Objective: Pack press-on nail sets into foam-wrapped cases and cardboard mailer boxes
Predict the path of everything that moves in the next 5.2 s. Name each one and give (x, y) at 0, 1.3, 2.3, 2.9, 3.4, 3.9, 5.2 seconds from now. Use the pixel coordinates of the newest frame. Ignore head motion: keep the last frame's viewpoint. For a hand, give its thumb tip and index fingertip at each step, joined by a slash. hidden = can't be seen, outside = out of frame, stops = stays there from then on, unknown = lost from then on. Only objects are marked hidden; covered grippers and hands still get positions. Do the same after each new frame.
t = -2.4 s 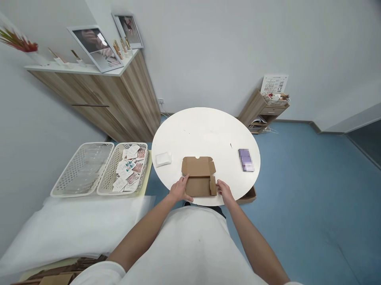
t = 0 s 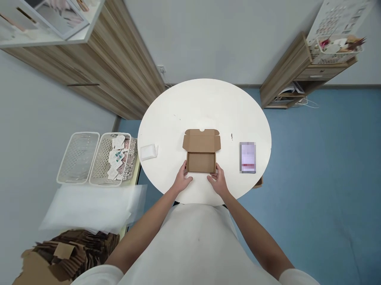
brown cardboard mailer box: (201, 154) (202, 150) (202, 150) (202, 150) (201, 152) (202, 159) (201, 173)
white foam-wrapped case: (148, 151) (145, 152) (196, 162) (201, 166) (199, 169) (199, 169) hidden
left hand: (191, 177)/(186, 160) (146, 159)/(141, 154) (193, 168)/(191, 160) (195, 171)/(193, 162) (177, 143)/(185, 145) (175, 153)/(189, 153) (193, 188)/(189, 175)
right hand: (209, 176)/(217, 163) (153, 156)/(161, 149) (200, 170)/(204, 158) (210, 167)/(211, 158) (226, 142)/(216, 144) (229, 152)/(215, 151) (213, 186)/(214, 176)

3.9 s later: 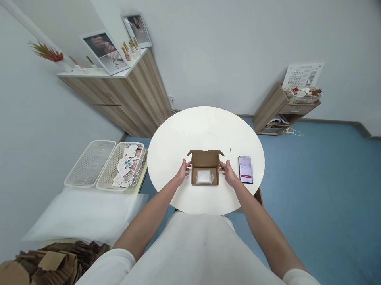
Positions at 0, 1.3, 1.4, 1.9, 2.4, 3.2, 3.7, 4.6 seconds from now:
brown cardboard mailer box: (205, 167) (204, 182) (205, 182) (204, 180) (204, 179) (205, 179) (204, 179) (200, 189)
left hand: (184, 159)/(194, 162) (196, 194)/(193, 183) (196, 195)/(191, 182) (193, 187)/(190, 176) (192, 182)/(191, 174) (190, 175)/(191, 177) (191, 175)/(189, 176) (187, 195)/(189, 184)
right hand: (229, 161)/(217, 161) (215, 193)/(216, 185) (215, 196)/(216, 186) (218, 189)/(219, 177) (221, 177)/(218, 173) (222, 175)/(218, 174) (220, 177)/(218, 175) (212, 200)/(214, 189)

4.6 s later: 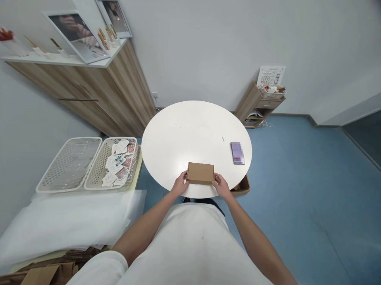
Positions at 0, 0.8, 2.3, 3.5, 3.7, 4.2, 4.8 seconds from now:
brown cardboard mailer box: (201, 173) (201, 176) (253, 179) hidden hidden hidden hidden
left hand: (189, 181)/(189, 171) (194, 182)/(191, 173) (239, 185)/(232, 180) (154, 203)/(151, 200) (135, 207)/(132, 201) (114, 194)/(112, 187) (122, 151)/(121, 149)

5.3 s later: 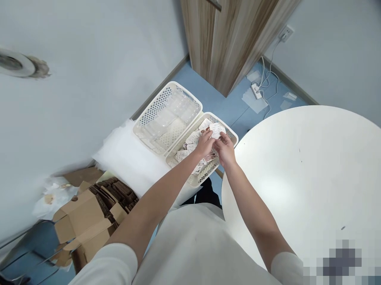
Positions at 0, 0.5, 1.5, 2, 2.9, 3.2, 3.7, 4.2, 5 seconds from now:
card of blue press-on nails: (217, 131) (202, 158) outside outside outside outside (292, 269) (271, 249) (236, 193)
left hand: (213, 139)/(216, 133) (197, 166)/(198, 159) outside outside/(286, 274) outside/(315, 280) outside/(318, 277) (274, 266)/(288, 250) (254, 246)/(270, 230) (227, 201)/(233, 185)
right hand: (215, 140)/(220, 132) (203, 176)/(207, 166) outside outside outside outside (292, 281)/(322, 275) (271, 262)/(290, 252) (235, 200)/(239, 188)

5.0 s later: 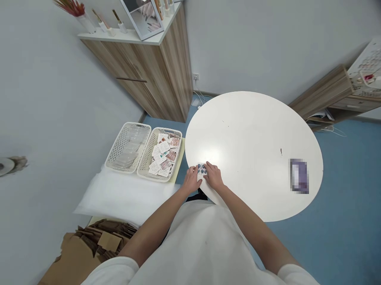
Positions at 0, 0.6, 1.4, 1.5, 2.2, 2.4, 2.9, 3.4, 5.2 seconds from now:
card of blue press-on nails: (202, 169) (201, 164) (197, 154) stops
left hand: (201, 180)/(198, 166) (200, 180)/(199, 171) (195, 170)/(194, 159) (195, 170)/(194, 159) (202, 191)/(199, 180) (206, 198)/(203, 187) (197, 216)/(192, 202) (164, 235)/(162, 219) (124, 166)/(122, 158)
right hand: (206, 176)/(203, 165) (202, 181)/(203, 171) (198, 170)/(198, 161) (199, 170)/(198, 160) (215, 194)/(210, 182) (219, 198)/(213, 190) (212, 210)/(204, 203) (179, 224)/(173, 216) (125, 164)/(130, 158)

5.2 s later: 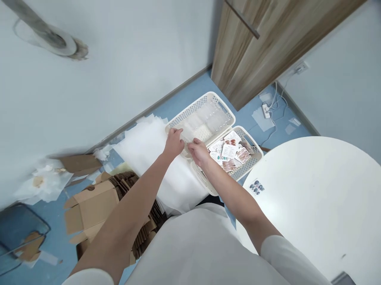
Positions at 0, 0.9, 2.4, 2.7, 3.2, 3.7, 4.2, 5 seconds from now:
clear plastic case: (186, 144) (203, 211) outside outside outside outside outside outside
left hand: (181, 141)/(184, 130) (197, 212)/(199, 197) outside outside outside outside outside outside
right hand: (187, 145)/(192, 138) (214, 223)/(216, 208) outside outside outside outside outside outside/(308, 282)

